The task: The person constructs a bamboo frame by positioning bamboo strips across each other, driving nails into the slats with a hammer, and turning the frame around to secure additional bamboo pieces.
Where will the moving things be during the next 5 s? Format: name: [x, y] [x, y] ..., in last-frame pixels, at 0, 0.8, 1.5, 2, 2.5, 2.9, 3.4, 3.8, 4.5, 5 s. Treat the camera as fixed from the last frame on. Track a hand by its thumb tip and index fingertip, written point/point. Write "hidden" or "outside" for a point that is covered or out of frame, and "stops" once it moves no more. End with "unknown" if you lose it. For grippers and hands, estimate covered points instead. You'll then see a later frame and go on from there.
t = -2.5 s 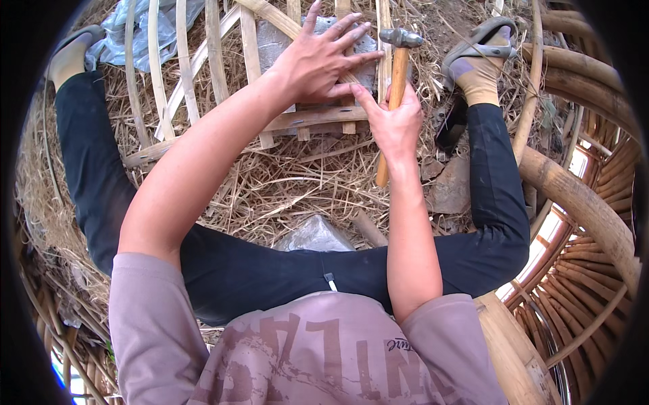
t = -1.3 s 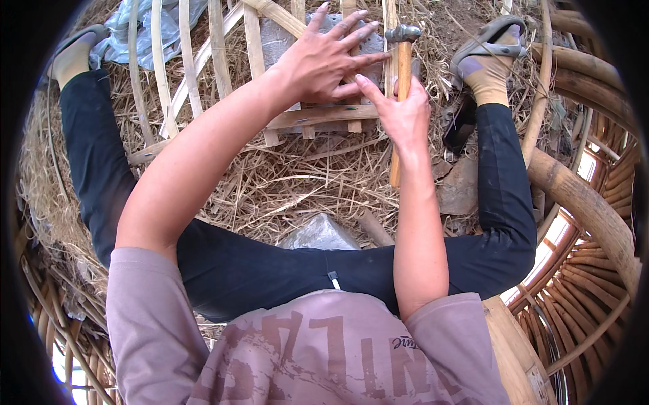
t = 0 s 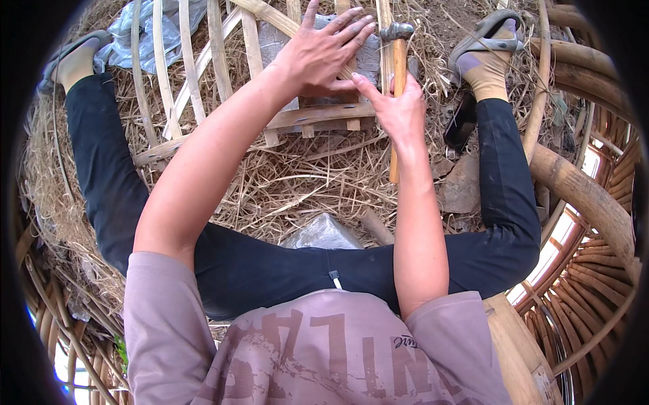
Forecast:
ball-peen hammer with wooden handle: [400, 69] [399, 67] [429, 77] [398, 113] [385, 115] [403, 132] [409, 122] [387, 116] [402, 120] [401, 119]
left hand: [360, 82]/[370, 23] [345, 79]/[353, 69] [350, 79]/[349, 76] [353, 81]/[349, 75] [351, 81]/[353, 75] stops
right hand: [351, 79]/[384, 84] [351, 80]/[387, 92] [401, 90]/[405, 103] [389, 138]/[396, 138] [384, 145]/[392, 133] [383, 147]/[392, 135] [387, 145]/[393, 138] [388, 140]/[396, 133] stops

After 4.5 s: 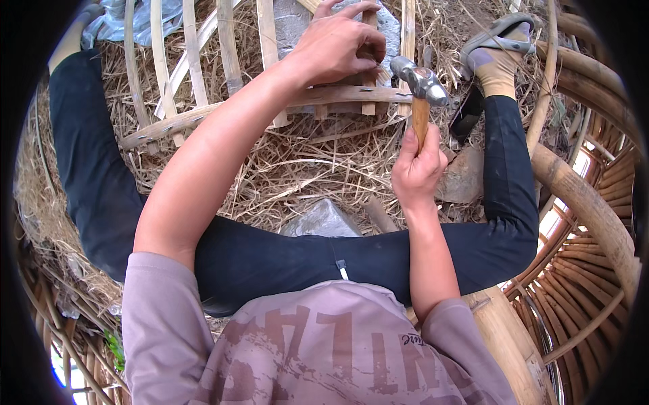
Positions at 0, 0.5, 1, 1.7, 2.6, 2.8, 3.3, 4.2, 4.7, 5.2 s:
ball-peen hammer with wooden handle: [420, 109] [418, 108] [420, 115] [444, 118] [434, 122] [410, 123] [425, 134] [430, 88] [419, 126] [423, 134]
left hand: [373, 67]/[373, 58] [370, 65]/[373, 56] [370, 68]/[373, 60] [370, 65]/[374, 55] [385, 73]/[388, 12] [384, 83]/[388, 13] [389, 100]/[392, 13] [389, 100]/[387, 14] [382, 92]/[387, 16] [383, 87]/[387, 16]
right hand: [405, 128]/[411, 124] [406, 126]/[411, 125] [397, 130]/[407, 126] [417, 130]/[422, 125] [411, 135]/[416, 130] [399, 137]/[406, 130] [395, 128]/[403, 126] [411, 106]/[419, 117] [424, 134]/[440, 123] [438, 112]/[444, 104]

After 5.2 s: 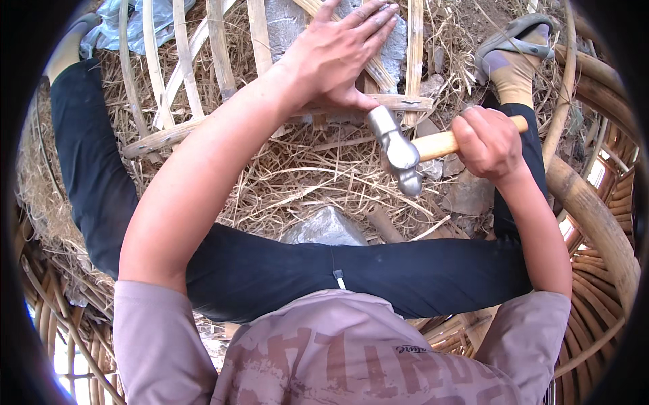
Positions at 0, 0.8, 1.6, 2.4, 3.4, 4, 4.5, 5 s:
ball-peen hammer with wooden handle: [430, 147] [425, 109] [420, 132] [399, 119] [440, 153] [418, 121] [450, 140] [423, 135]
right hand: [447, 123]/[454, 115] [438, 121]/[452, 112] [437, 128]/[446, 116] [385, 149]/[393, 141] [398, 147]/[404, 145] [405, 148]/[407, 145] [433, 157]/[437, 155] [448, 137]/[453, 129]

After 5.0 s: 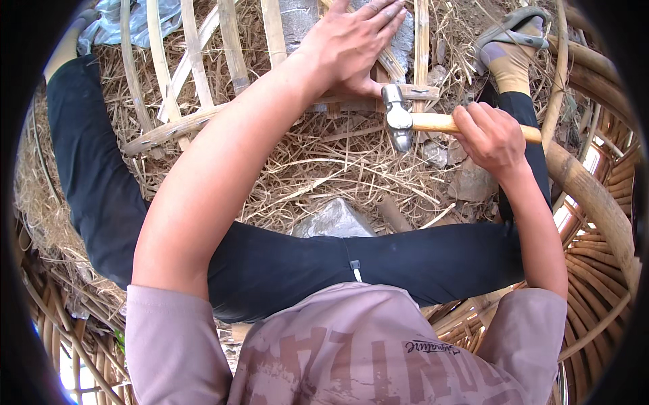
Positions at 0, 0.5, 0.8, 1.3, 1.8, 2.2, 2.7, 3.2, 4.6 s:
ball-peen hammer with wooden handle: [431, 123] [427, 108] [438, 112] [444, 117] [455, 135] [417, 106] [437, 104] [429, 113] [451, 119]
left hand: [397, 86]/[403, 8] [382, 71]/[401, 6] [392, 79]/[397, 7] [405, 88]/[403, 7] stops
right hand: [454, 123]/[459, 116] [444, 118]/[455, 109] [435, 136]/[442, 128] [425, 144]/[425, 139] [422, 142]/[428, 135] [412, 132]/[416, 129] [419, 131]/[421, 134] [419, 137]/[425, 130] [420, 136]/[423, 134]

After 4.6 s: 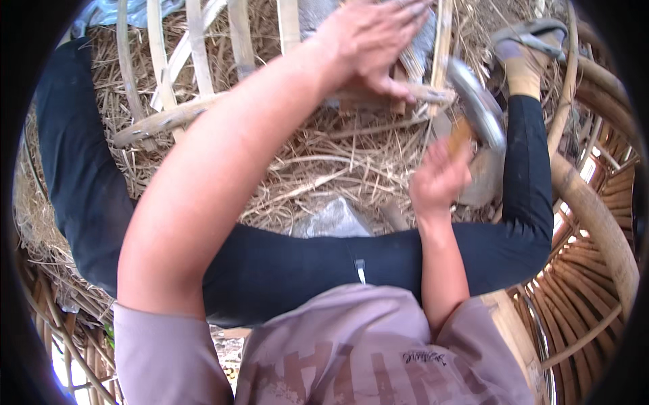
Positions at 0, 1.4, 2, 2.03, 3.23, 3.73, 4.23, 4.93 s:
ball-peen hammer with wooden handle: [467, 124] [468, 94] [464, 96] [464, 95] [422, 105] [422, 90] [443, 96] [466, 101]
left hand: [417, 87]/[421, 7] [398, 55]/[397, 32] [394, 37]/[392, 24] [394, 39]/[391, 25] [423, 16]/outside [426, 4]/outside outside [397, 17]/[368, 13]
right hand: [434, 139]/[436, 136] [448, 109]/[441, 118] [447, 106]/[440, 120] [446, 105]/[439, 120] [407, 131]/[413, 129] [417, 118]/[424, 125] [433, 119]/[431, 129] [452, 115]/[440, 129]

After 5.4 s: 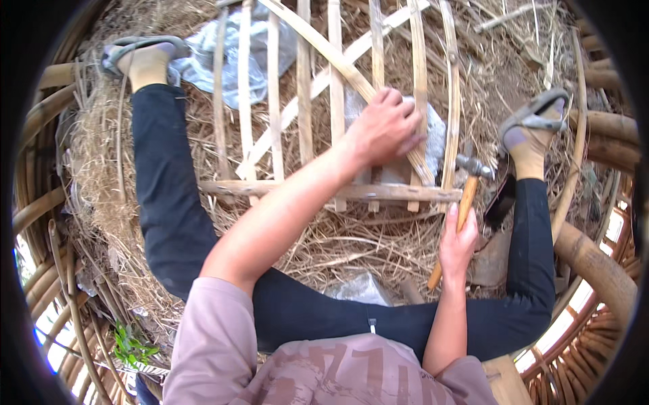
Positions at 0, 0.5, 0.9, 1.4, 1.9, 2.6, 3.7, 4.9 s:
ball-peen hammer with wooden handle: [467, 197] [461, 194] [459, 195] [459, 195] [477, 191] [478, 160] [476, 175] [528, 147]
slatted bamboo frame: [335, 96] [335, 96] [335, 96] [335, 96] [335, 96] [354, 81] [374, 116] [367, 110]
left hand: [420, 139]/[407, 119] [393, 142]/[393, 106] [393, 145]/[391, 114] [388, 141]/[386, 109] [294, 51]/[248, 36] [241, 57]/[233, 61] [288, 108]/[280, 108] [283, 123]/[280, 121]
right hand: [453, 205]/[451, 213] [447, 202]/[447, 210] [446, 204]/[448, 216] [446, 201]/[447, 213] [464, 198]/[465, 206] [468, 163]/[468, 170] [470, 182]/[469, 188] [522, 150]/[518, 157]

